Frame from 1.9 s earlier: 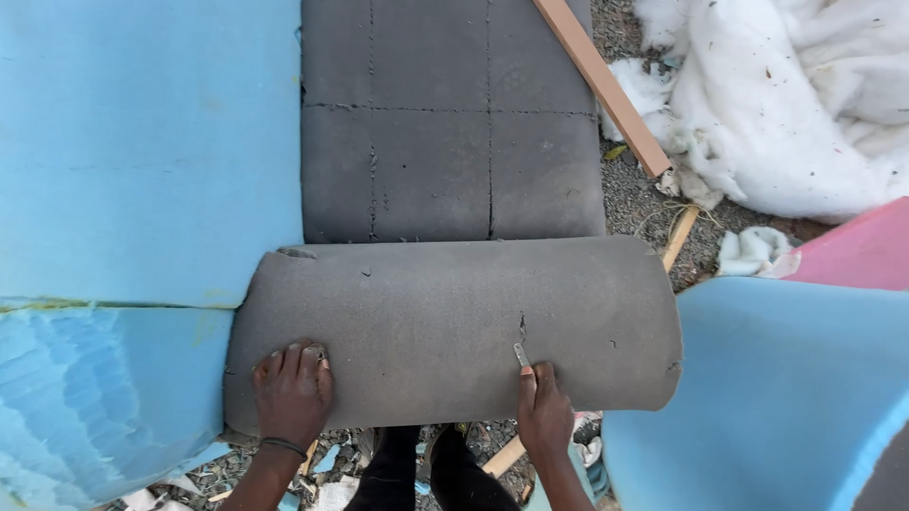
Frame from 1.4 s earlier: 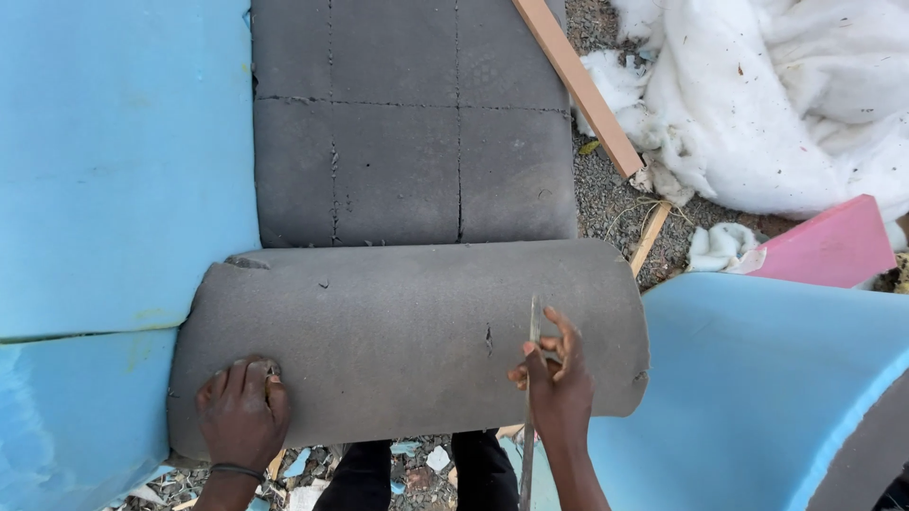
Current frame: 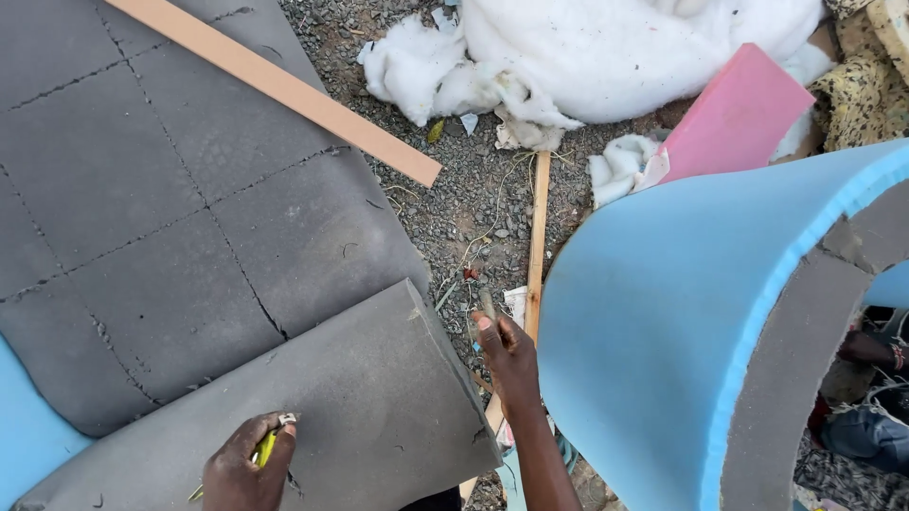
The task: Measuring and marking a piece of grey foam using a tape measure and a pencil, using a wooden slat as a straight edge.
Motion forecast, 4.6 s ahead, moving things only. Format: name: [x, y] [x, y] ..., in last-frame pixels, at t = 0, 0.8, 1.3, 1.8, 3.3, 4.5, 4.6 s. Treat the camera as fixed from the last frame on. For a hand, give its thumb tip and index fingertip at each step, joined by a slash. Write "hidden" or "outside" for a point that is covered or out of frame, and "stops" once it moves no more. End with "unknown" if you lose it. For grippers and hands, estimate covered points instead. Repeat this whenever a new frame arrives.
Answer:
thin metal hacksaw blade: [489, 308] [369, 383] [452, 289] [451, 302] [291, 492] [316, 496] outside
yellow tape measure: [268, 444] [332, 405] [208, 440] stops
left hand: [290, 430]/[287, 420] [364, 395]/[343, 370] [230, 429]/[226, 423] [225, 432]/[229, 422] [226, 423]/[225, 425] [220, 427]/[220, 428] [217, 427]/[219, 428]
right hand: [480, 323]/[467, 317] [359, 392]/[348, 371] [449, 307]/[441, 302] [436, 310]/[441, 302] [264, 453]/[279, 426] [251, 473]/[255, 454] [271, 473]/[270, 455]

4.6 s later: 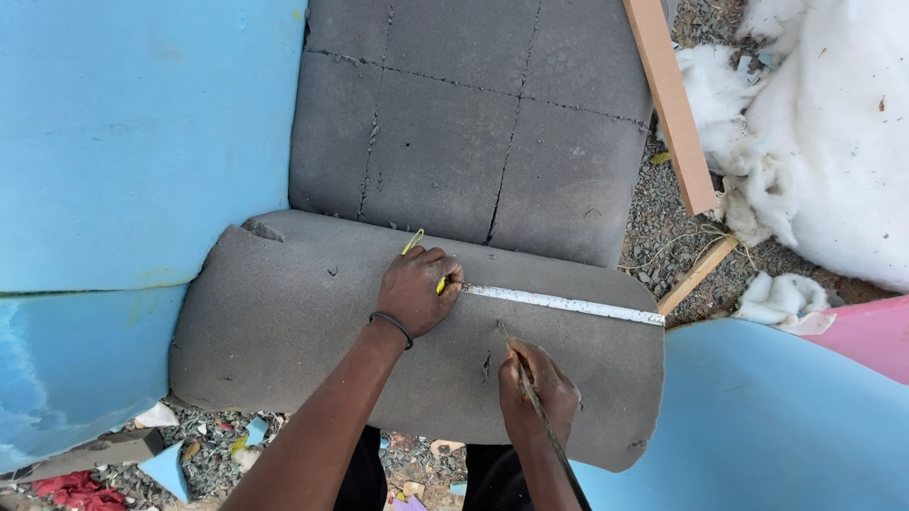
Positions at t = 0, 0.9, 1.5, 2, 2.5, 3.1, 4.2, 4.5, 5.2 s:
thin metal hacksaw blade: [544, 422] [521, 408] [519, 416] [519, 419] [568, 416] [550, 405] [523, 352] [524, 353] [502, 372]
yellow tape measure: [442, 285] [443, 289] [443, 286] [441, 286] [415, 271] [272, 282] [276, 268] [282, 267] [286, 278]
left hand: [458, 285]/[454, 286] [451, 287]/[453, 291] [454, 288]/[452, 290] [457, 287]/[454, 288] [436, 272]/[438, 272] [296, 280]/[298, 271] [299, 272]/[302, 254] [302, 270]/[300, 262] [311, 284]/[310, 275]
right hand: [511, 358]/[512, 343] [502, 349]/[503, 322] [502, 370]/[504, 339] [503, 381]/[503, 352] [535, 371]/[528, 351] [532, 323]/[538, 309] [493, 300]/[498, 292] [494, 301]/[501, 294] [488, 314]/[491, 308]

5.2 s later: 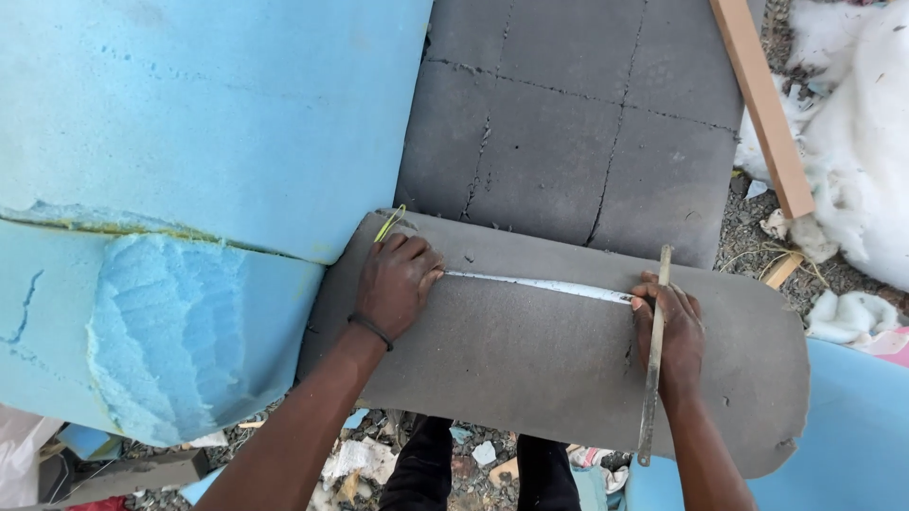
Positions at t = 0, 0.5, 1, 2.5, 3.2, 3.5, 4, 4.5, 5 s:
thin metal hacksaw blade: [655, 355] [655, 349] [609, 395] [477, 377] [481, 381] [480, 387] [506, 456] [509, 475] [472, 450]
yellow tape measure: [419, 265] [427, 251] [428, 250] [422, 241] [420, 238] [422, 237] [417, 274] [415, 319] [416, 316]
left hand: [446, 271]/[439, 264] [450, 256]/[449, 244] [452, 257]/[446, 255] [444, 240]/[443, 244] [442, 238]/[441, 238] [441, 238]/[443, 237] [448, 276]/[439, 279] [440, 317]/[434, 315] [440, 317]/[435, 312]
right hand: [634, 297]/[635, 292] [633, 295]/[633, 289] [557, 319]/[539, 328] [457, 305]/[458, 280] [460, 311]/[460, 287] [455, 313]/[460, 285] [489, 420]/[486, 388] [489, 438]/[486, 404] [454, 409]/[462, 371]

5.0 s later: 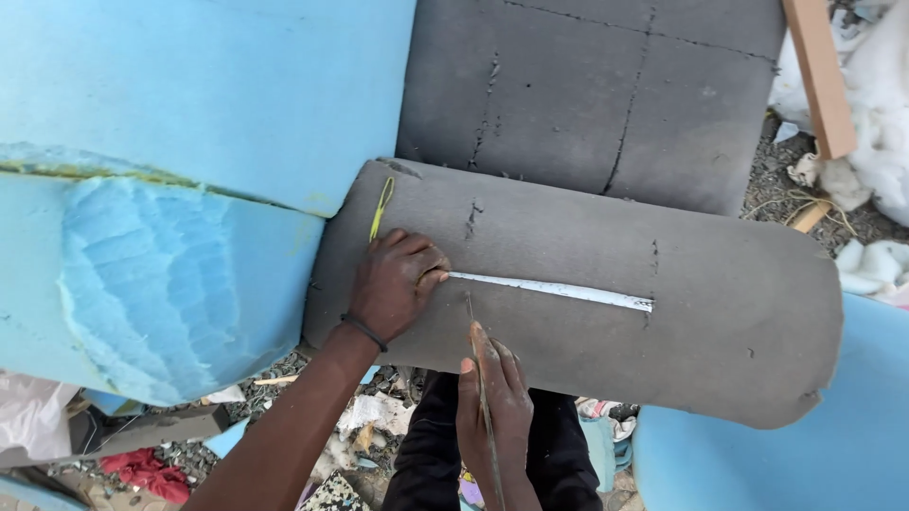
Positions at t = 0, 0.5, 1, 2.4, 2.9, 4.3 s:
thin metal hacksaw blade: [486, 407] [462, 392] [459, 416] outside outside [892, 499]
yellow tape measure: [423, 271] [426, 269] [427, 268] [465, 420] [517, 505] [614, 389]
left hand: [449, 271]/[443, 267] [448, 270]/[445, 264] [449, 271]/[448, 264] [494, 416]/[485, 410] [536, 464]/[527, 462] [638, 387]/[631, 378]
right hand: [466, 367]/[474, 327] [449, 345]/[459, 310] [445, 387]/[456, 351] outside outside outside/[891, 413]

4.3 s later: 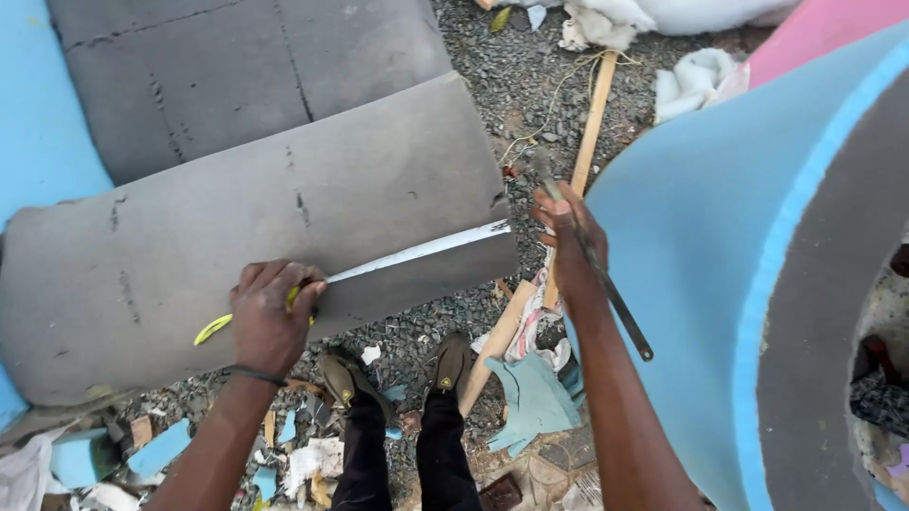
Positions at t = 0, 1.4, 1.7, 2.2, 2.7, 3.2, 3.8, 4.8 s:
thin metal hacksaw blade: [592, 258] [532, 269] [540, 271] [473, 289] [524, 272] [512, 274] [419, 366] [338, 397]
yellow tape measure: [294, 295] [302, 287] [304, 287] [309, 277] [309, 280] [291, 289] stops
left hand: [323, 283]/[317, 278] [328, 275]/[319, 270] [331, 266]/[323, 268] [332, 266]/[323, 263] [330, 273]/[321, 268] [309, 283]/[297, 273] [306, 281]/[299, 276] [303, 285]/[292, 284]
right hand: [560, 202]/[561, 180] [509, 213]/[513, 203] [500, 211]/[506, 208] [453, 239]/[469, 214] [498, 215]/[507, 222] [483, 217]/[498, 216] [383, 319]/[388, 301] [308, 354]/[322, 314]

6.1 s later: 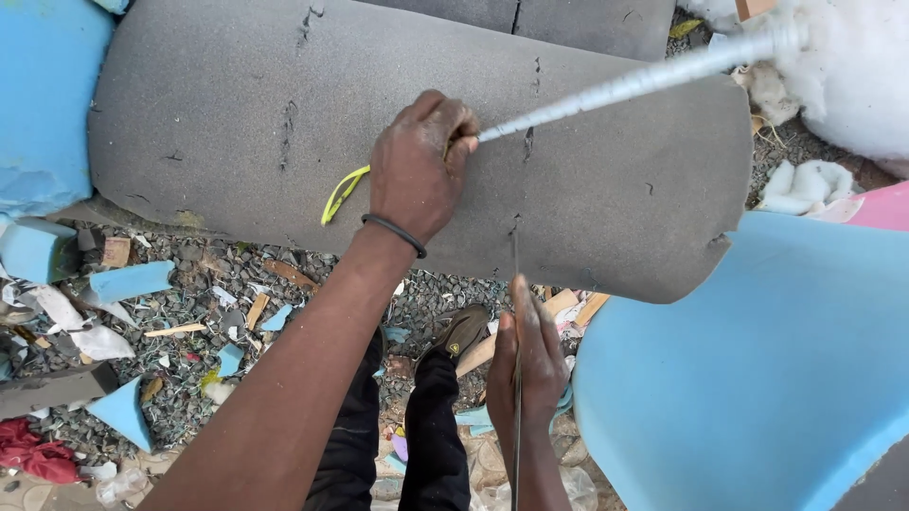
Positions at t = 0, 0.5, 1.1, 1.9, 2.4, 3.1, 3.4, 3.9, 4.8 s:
thin metal hacksaw blade: [517, 369] [544, 300] [543, 364] [531, 318] [523, 330] [511, 369] [529, 319] [511, 379] [485, 393]
yellow tape measure: [452, 145] [433, 129] stops
left hand: [469, 138]/[468, 135] [450, 105]/[444, 99] [454, 98]/[443, 103] [455, 100]/[445, 107] [453, 107]/[443, 112] stops
right hand: [510, 318]/[518, 280] [533, 216]/[540, 178] [514, 316]/[519, 293] [526, 254]/[535, 249] [518, 259]/[521, 263] [513, 301]/[514, 315] [533, 241]/[532, 249] [513, 318]/[512, 325] [486, 354]/[490, 352]

